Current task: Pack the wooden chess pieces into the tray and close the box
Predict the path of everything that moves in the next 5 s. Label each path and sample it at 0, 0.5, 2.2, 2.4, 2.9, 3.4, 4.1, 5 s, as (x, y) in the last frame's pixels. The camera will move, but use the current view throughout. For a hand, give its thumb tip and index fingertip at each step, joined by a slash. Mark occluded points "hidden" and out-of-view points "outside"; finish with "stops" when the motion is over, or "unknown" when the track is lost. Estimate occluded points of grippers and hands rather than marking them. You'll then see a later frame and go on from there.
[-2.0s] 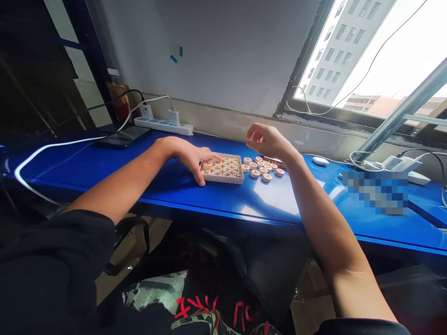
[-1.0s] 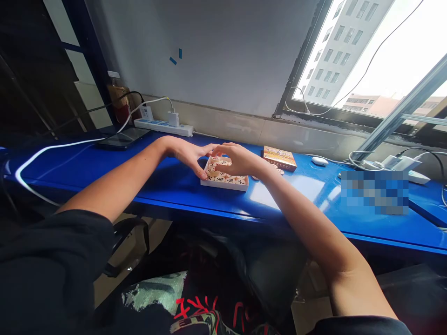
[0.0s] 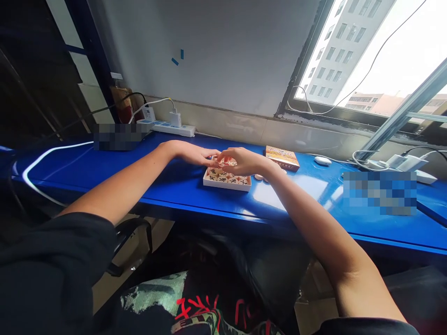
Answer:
round wooden chess piece: hidden hidden (237, 152) (249, 160) hidden hidden hidden hidden
round wooden chess piece: hidden hidden hidden (224, 164) (218, 151) hidden hidden hidden
left hand: (221, 167)/(224, 156) (229, 172)/(231, 159) unknown
right hand: (224, 170)/(217, 165) (246, 150)/(240, 144) (236, 154)/(237, 156) (250, 157)/(247, 161) (247, 160)/(242, 157) (226, 170)/(214, 171) (225, 169)/(218, 169) (222, 166)/(219, 168)

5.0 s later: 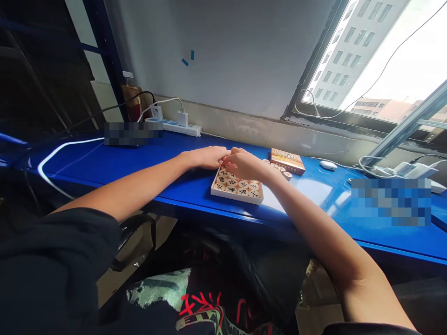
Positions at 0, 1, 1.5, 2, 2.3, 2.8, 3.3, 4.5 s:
round wooden chess piece: hidden hidden hidden hidden hidden hidden (229, 166) (254, 152)
left hand: (224, 166)/(228, 164) (223, 169)/(228, 169) (229, 174)/(238, 164) (229, 175)/(238, 164) (228, 175)/(238, 164) (223, 171)/(224, 168) unknown
right hand: (228, 166)/(225, 168) (230, 167)/(228, 166) (255, 155)/(251, 152) (254, 158)/(247, 159) (254, 158)/(249, 156) (229, 176)/(226, 173) (237, 164)/(229, 159) (257, 155)/(252, 152)

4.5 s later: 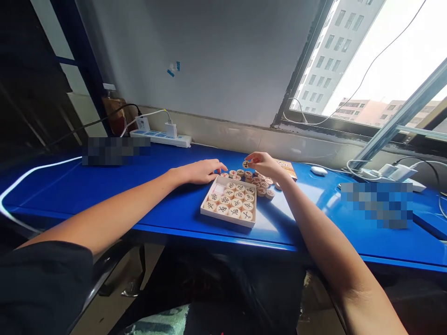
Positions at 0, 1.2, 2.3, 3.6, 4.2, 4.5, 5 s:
shallow white chess tray: (230, 201) (230, 201) (230, 201) (190, 195) (202, 200) (203, 199) (203, 196)
round wooden chess piece: (247, 164) (235, 166) (236, 162) hidden hidden hidden hidden
round wooden chess piece: hidden hidden hidden hidden (199, 184) (200, 184) (222, 162)
left hand: (220, 175)/(228, 173) (220, 179)/(231, 177) (221, 179)/(221, 180) (192, 177)/(189, 178) (201, 178)/(198, 181) (194, 179)/(198, 182) (207, 173)/(207, 179)
right hand: (250, 167)/(245, 163) (240, 167)/(232, 162) (240, 164)/(240, 163) (208, 171)/(205, 179) (208, 185)/(202, 185) (205, 186)/(192, 182) (219, 166)/(221, 164)

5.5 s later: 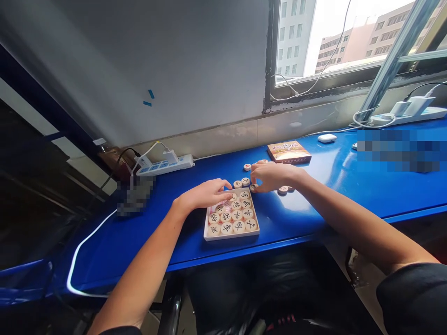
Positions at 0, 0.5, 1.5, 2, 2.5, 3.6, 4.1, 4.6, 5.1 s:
shallow white chess tray: (231, 214) (231, 214) (231, 214) (231, 214) (231, 214) (231, 214) (231, 221) (226, 222) (223, 220)
round wooden chess piece: hidden hidden (234, 204) (231, 196) (247, 174) hidden hidden hidden hidden
round wooden chess piece: hidden hidden hidden hidden hidden hidden hidden (249, 183) (240, 184)
left hand: (233, 195)/(232, 192) (227, 204)/(235, 199) (222, 186)/(225, 182) (217, 210)/(221, 199) (223, 207)/(228, 203) (219, 180)/(217, 181) (237, 187)/(241, 190) (229, 199)/(226, 201) (220, 199)/(218, 194)

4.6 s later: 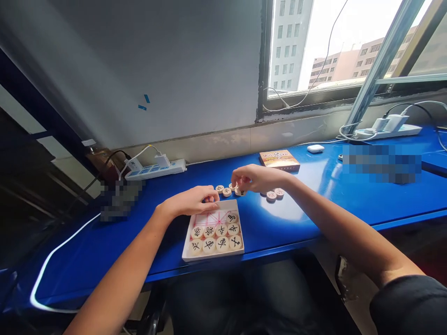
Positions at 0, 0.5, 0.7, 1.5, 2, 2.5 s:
shallow white chess tray: (213, 230) (211, 228) (209, 225) (211, 228) (201, 226) (199, 224)
round wooden chess piece: (232, 217) (232, 217) (232, 217) (228, 200) (226, 191) (226, 192)
left hand: (219, 206)/(216, 208) (210, 206)/(208, 200) (210, 205)/(213, 198) (212, 204)/(219, 197) (197, 206)/(199, 206) (200, 205)/(201, 204)
right hand: (241, 190)/(233, 192) (229, 189)/(230, 184) (229, 190)/(229, 187) (225, 223)/(217, 218) (231, 196)/(225, 197) (228, 197)/(224, 191)

